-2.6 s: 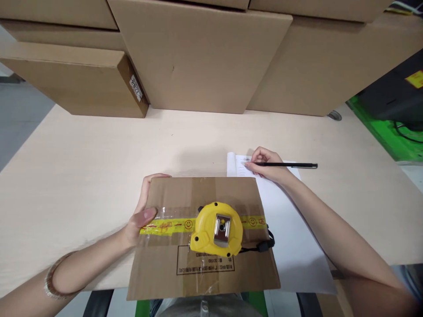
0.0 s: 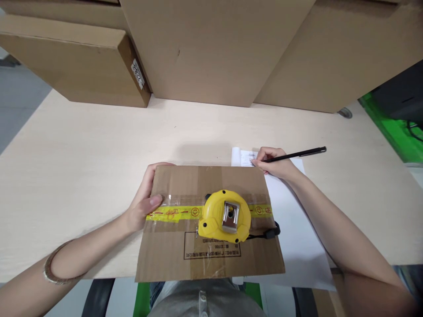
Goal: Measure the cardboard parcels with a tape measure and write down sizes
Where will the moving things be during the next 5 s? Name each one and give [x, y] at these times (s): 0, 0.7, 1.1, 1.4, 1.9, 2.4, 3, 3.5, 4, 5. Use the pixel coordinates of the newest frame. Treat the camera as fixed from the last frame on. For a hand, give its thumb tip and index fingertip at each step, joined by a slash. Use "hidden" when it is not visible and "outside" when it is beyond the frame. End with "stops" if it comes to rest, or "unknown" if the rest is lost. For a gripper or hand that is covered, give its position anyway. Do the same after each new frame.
black pen: [293, 155] [293, 150] [292, 150] [292, 150] [292, 150] [292, 151] [292, 150] [291, 149] [291, 149] [261, 153]
right hand: [248, 163]/[263, 165] [248, 161]/[263, 161] [248, 160]/[263, 164] [248, 160]/[264, 164] [248, 160]/[264, 163] [248, 160]/[264, 164] [249, 161]/[264, 164] [249, 161]/[264, 164] [250, 161]/[265, 164] [259, 166]/[274, 179]

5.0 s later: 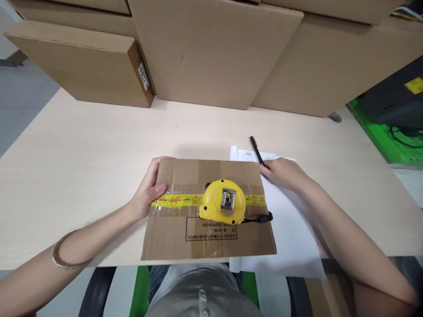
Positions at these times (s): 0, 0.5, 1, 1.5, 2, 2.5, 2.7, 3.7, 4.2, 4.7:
small cardboard parcel with yellow tape: [210, 207] [211, 206] [207, 211] [201, 213] [206, 208] [209, 208] [209, 209] [213, 209] [210, 208] [226, 192]
yellow tape measure: [223, 202] [224, 202] [210, 195] [194, 187] [288, 184] [291, 183] [296, 184] [208, 186] [294, 188] outside
black pen: [257, 151] [239, 148] stops
left hand: [168, 183]/[172, 163] [154, 217]/[158, 151] [163, 213]/[161, 159] [162, 213]/[168, 177] [161, 209]/[175, 182] [161, 207]/[176, 182] [161, 208]/[175, 180] [163, 214]/[164, 157] [156, 181]/[175, 166] [170, 227]/[168, 169]
right hand: [255, 164]/[269, 176] [225, 212]/[225, 171] unknown

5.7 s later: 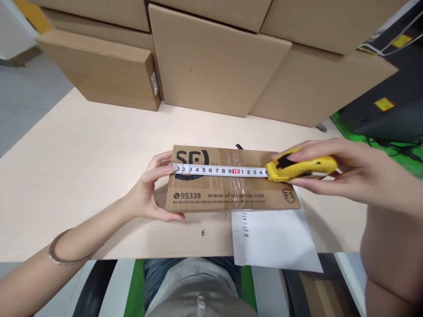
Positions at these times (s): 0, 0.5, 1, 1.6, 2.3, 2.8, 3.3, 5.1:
small cardboard parcel with yellow tape: [231, 179] [232, 180] [232, 180] [220, 203] [232, 206] [231, 204] [231, 204] hidden
yellow tape measure: [302, 166] [321, 167] [291, 155] [254, 135] [237, 169] [257, 175] [294, 177] [293, 191]
right hand: [293, 179]/[284, 159] [313, 178]/[312, 158] [283, 174]/[271, 147] [245, 144]/[247, 113] [225, 186]/[224, 155] [251, 195]/[240, 172] [283, 193]/[291, 169] [294, 182]/[289, 192]

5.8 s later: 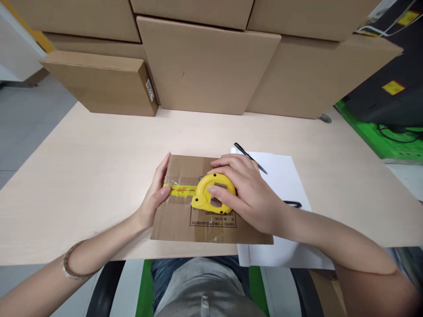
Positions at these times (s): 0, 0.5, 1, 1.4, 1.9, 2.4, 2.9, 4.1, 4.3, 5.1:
black pen: [250, 158] [245, 154] [297, 158] [287, 151] stops
right hand: [207, 189]/[207, 180] [253, 160]/[262, 166] [256, 149]/[267, 154] [247, 160]/[262, 160] stops

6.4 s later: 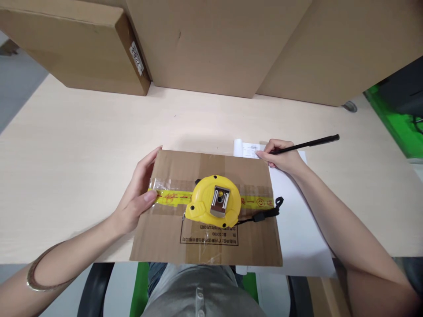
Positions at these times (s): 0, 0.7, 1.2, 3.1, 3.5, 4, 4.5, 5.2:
small cardboard parcel with yellow tape: [210, 206] [209, 206] [210, 206] [199, 213] [190, 221] [203, 208] [209, 207] [210, 207]
yellow tape measure: [215, 202] [215, 202] [215, 202] [204, 200] [166, 194] [297, 198] [311, 200] [310, 200]
black pen: [303, 145] [302, 144] [304, 143] [253, 146] stops
left hand: [157, 189]/[160, 150] [157, 189]/[160, 150] [156, 190]/[159, 150] [158, 227]/[165, 162] [159, 221]/[156, 163] [154, 216]/[173, 188] [152, 213]/[173, 188] [150, 211]/[173, 187]
right hand: [253, 154]/[271, 157] [253, 155]/[271, 157] [255, 155]/[271, 157] [197, 224]/[197, 185] [162, 205]/[133, 195] [288, 209]/[278, 188] [297, 210]/[301, 190] [296, 211]/[301, 189]

